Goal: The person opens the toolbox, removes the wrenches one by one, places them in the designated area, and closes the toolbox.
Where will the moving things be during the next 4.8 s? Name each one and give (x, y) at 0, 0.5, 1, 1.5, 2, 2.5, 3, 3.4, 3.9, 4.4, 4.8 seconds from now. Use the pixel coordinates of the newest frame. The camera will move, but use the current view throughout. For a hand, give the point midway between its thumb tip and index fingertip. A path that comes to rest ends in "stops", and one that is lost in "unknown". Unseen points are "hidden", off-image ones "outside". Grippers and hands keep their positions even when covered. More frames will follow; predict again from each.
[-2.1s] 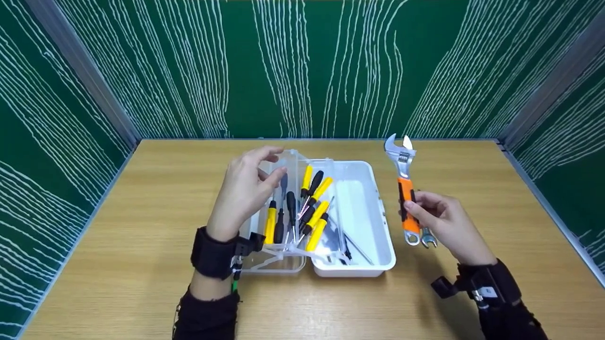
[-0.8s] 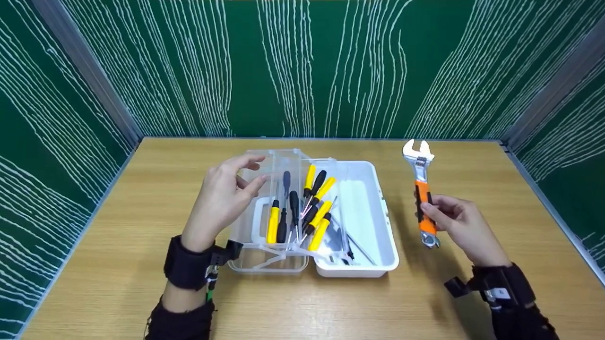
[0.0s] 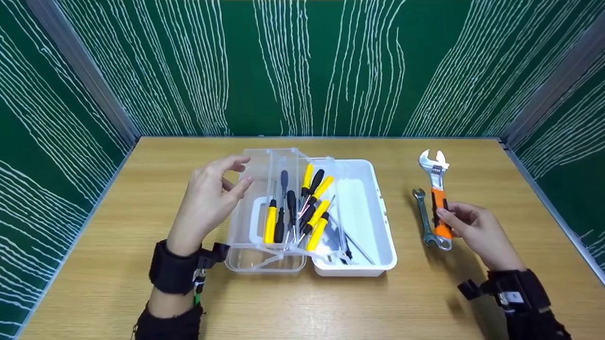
adjustable wrench with orange handle: (439, 197) (443, 200) (448, 203) (447, 207) stops
left hand: (263, 169) (256, 170) (249, 169) (241, 168) (234, 166) (234, 166) (235, 166) (236, 167) (239, 168) (242, 171) (244, 171)
right hand: (447, 207) (452, 208) (456, 211) (458, 213) (459, 216) (462, 215) (460, 215) (454, 218) (456, 219) stops

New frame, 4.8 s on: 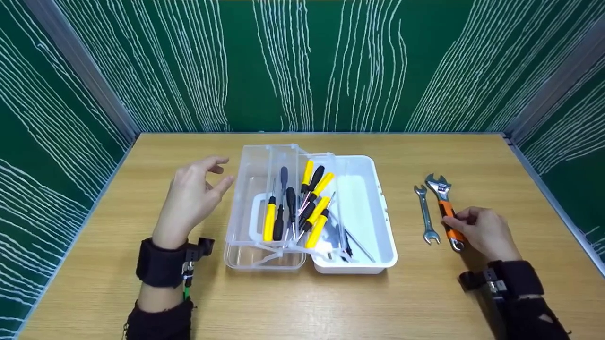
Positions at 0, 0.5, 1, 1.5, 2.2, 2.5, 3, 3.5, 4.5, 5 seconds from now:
left hand: (243, 168) (240, 170) (237, 175) (243, 195) (248, 210) (245, 209) (244, 219) (252, 228) (252, 217) (251, 210)
right hand: (462, 219) (463, 216) (444, 202) (412, 196) (392, 191) stops

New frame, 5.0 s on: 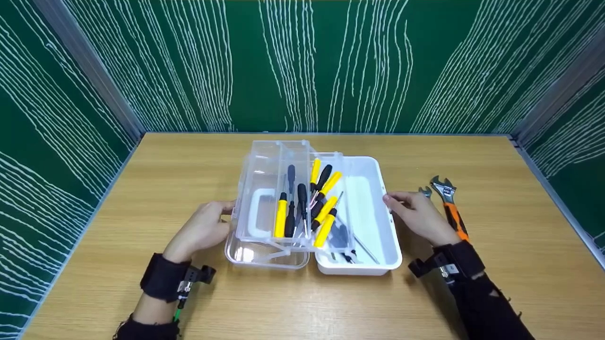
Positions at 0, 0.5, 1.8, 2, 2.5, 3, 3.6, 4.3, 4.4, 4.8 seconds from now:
white plastic toolbox with clear lid: (319, 211) (319, 211) (320, 209) (321, 209) (325, 206) (334, 204) (343, 203) (343, 204) (339, 204) (334, 204)
left hand: (255, 210) (254, 202) (257, 187) (258, 188) (273, 189) (304, 188) (332, 203) (339, 205) (340, 206) (344, 210)

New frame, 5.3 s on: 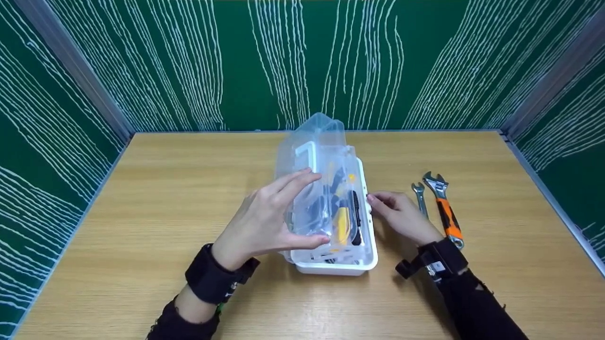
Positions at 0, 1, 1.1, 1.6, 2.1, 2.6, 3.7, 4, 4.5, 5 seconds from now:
left hand: (337, 207) (345, 221) (347, 222) (354, 226) (362, 227) (368, 231) (356, 214) (340, 215) (339, 221) (341, 221)

